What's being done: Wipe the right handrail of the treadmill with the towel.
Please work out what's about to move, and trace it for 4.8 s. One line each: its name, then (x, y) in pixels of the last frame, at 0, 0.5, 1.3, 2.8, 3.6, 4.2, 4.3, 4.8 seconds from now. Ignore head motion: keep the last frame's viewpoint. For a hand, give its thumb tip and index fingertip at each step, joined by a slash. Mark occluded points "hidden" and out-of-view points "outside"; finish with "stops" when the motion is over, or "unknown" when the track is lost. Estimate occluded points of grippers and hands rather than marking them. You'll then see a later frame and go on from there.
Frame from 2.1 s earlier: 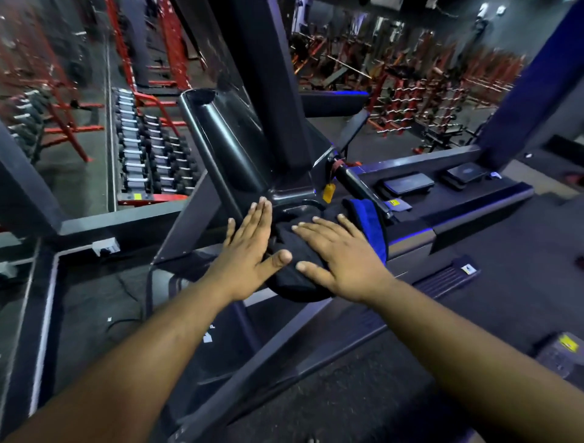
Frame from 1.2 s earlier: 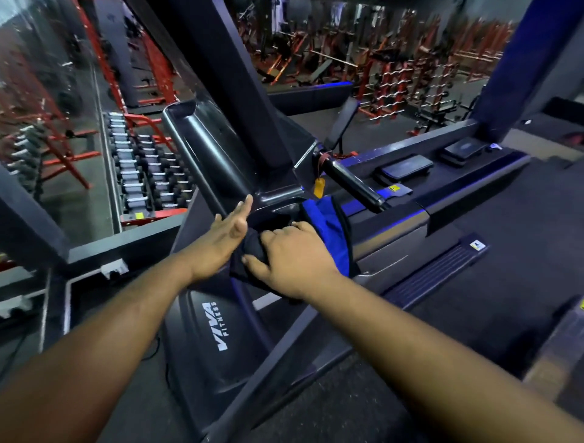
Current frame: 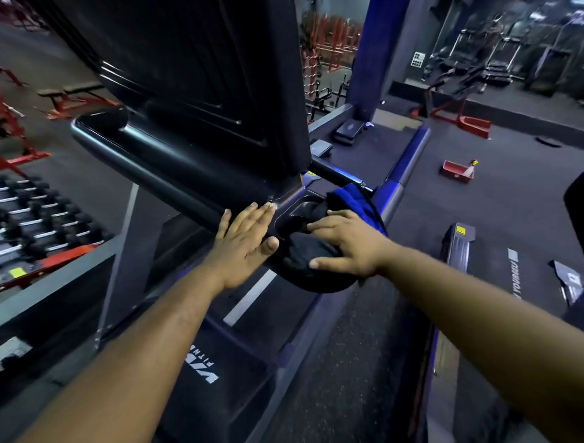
black and blue towel: (328, 239) (328, 243) (328, 233) (379, 230) (407, 169) (420, 154) (421, 153) (420, 145)
left hand: (276, 242)/(273, 203) (270, 238)/(273, 203) (268, 236)/(273, 201) (378, 258)/(351, 204) (428, 200)/(389, 169) (440, 175)/(409, 149) (440, 174)/(410, 148) (438, 156)/(408, 137)
right hand: (307, 262)/(306, 240) (302, 264)/(308, 247) (279, 236)/(298, 247) (365, 233)/(381, 212) (403, 161)/(399, 153) (411, 157)/(421, 144) (412, 157)/(420, 144) (420, 143)/(413, 135)

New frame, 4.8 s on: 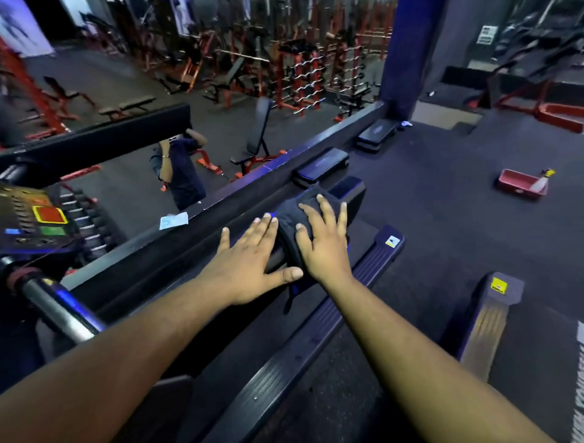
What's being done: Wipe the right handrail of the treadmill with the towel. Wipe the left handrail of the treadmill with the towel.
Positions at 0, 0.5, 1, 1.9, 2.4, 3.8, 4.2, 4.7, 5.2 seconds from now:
black and blue towel: (306, 228) (350, 212) (451, 190) (450, 130) (356, 113) (298, 163) (328, 191) (330, 207) (291, 253)
left hand: (299, 271)/(274, 218) (339, 228)/(316, 192) (457, 175)/(439, 174) (453, 115)/(451, 112) (352, 102)/(347, 104) (297, 147)/(306, 163) (332, 170)/(334, 200) (343, 181)/(338, 206) (325, 181)/(323, 212)
right hand: (297, 228)/(299, 208) (354, 187)/(366, 172) (447, 180)/(467, 156) (464, 111)/(463, 109) (361, 100)/(362, 99) (280, 167)/(258, 178) (328, 195)/(297, 214) (310, 196)/(285, 233) (287, 241)/(291, 271)

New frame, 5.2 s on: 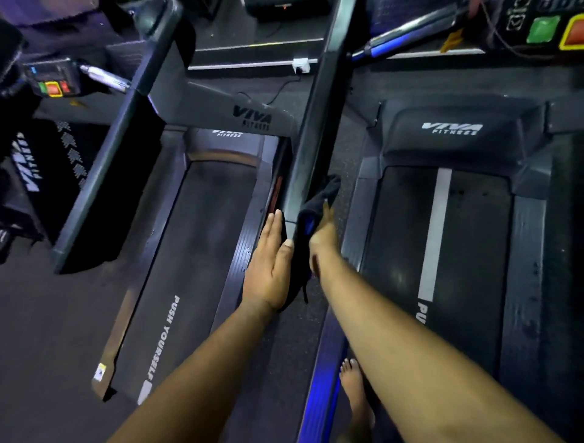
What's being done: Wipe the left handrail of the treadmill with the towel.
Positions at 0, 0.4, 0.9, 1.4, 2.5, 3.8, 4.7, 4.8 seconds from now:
black and blue towel: (318, 208) (300, 175) (311, 200) (306, 223) (323, 103) (327, 88) (298, 204) (288, 240)
left hand: (284, 243)/(279, 215) (291, 240)/(275, 209) (288, 242)/(272, 210) (285, 237)/(274, 208) (325, 161)/(303, 132) (321, 148)/(300, 120) (264, 248)/(251, 231) (260, 267)/(255, 250)
right hand: (315, 197)/(315, 204) (294, 156)/(319, 125) (309, 200)/(325, 183) (294, 225)/(321, 205) (305, 113)/(328, 81) (320, 85)/(340, 63) (276, 215)/(280, 185) (268, 252)/(272, 219)

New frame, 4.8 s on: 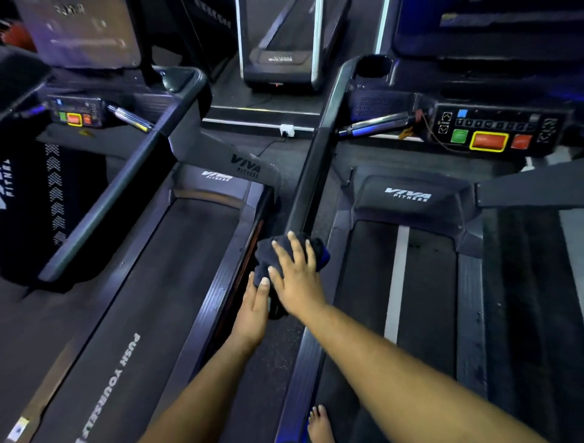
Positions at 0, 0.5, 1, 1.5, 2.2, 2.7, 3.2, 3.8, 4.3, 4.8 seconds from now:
black and blue towel: (288, 260) (317, 322) (483, 255) outside (583, 129) outside outside outside outside outside
left hand: (267, 278)/(257, 269) (317, 324)/(310, 305) (481, 236)/(477, 232) outside outside outside outside outside outside outside
right hand: (271, 268)/(276, 242) (319, 314)/(327, 278) (511, 246)/(514, 238) outside outside outside outside outside outside outside

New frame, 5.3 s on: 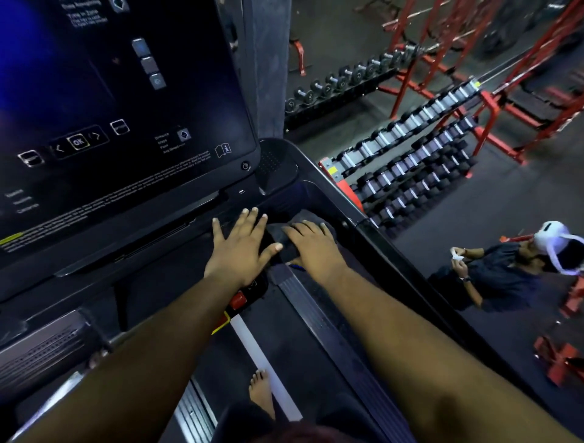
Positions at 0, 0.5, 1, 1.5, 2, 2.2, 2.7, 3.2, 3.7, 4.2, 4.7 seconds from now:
black and blue towel: (297, 239) (422, 319) outside (572, 431) (488, 355) (501, 369) (433, 300) (388, 256) (386, 262) (399, 280) (417, 300)
left hand: (278, 244)/(263, 216) (427, 322)/(405, 318) outside/(562, 415) (527, 415)/(521, 395) (439, 355)/(428, 318) (423, 337)/(423, 299) (354, 277)/(363, 240) (333, 250)/(340, 219) (317, 260)/(326, 227) (322, 268)/(331, 233) (348, 285)/(355, 246)
right hand: (293, 261)/(287, 229) (439, 345)/(420, 308) outside/(573, 380) outside (473, 372)/(477, 330) (481, 376)/(480, 337) (425, 315)/(424, 281) (387, 282)/(375, 248) (388, 294)/(373, 278) (402, 310)/(380, 289) (428, 336)/(406, 314)

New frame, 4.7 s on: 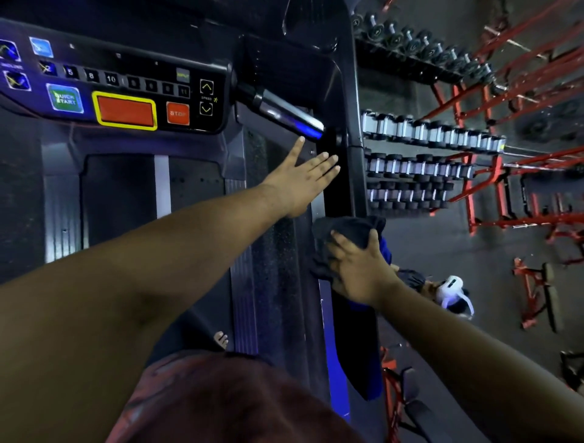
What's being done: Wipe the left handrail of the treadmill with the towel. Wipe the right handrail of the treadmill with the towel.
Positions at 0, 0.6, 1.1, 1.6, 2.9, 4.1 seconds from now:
black and blue towel: (349, 248) (357, 276) (360, 343) (371, 340) (369, 245) outside
left hand: (300, 195)/(335, 162) (316, 250)/(350, 220) (328, 301)/(359, 270) (335, 294)/(365, 261) (323, 252)/(356, 213) outside
right hand: (335, 281)/(329, 255) (333, 305)/(330, 276) (344, 369)/(341, 335) (353, 354)/(378, 323) (347, 270)/(370, 242) outside

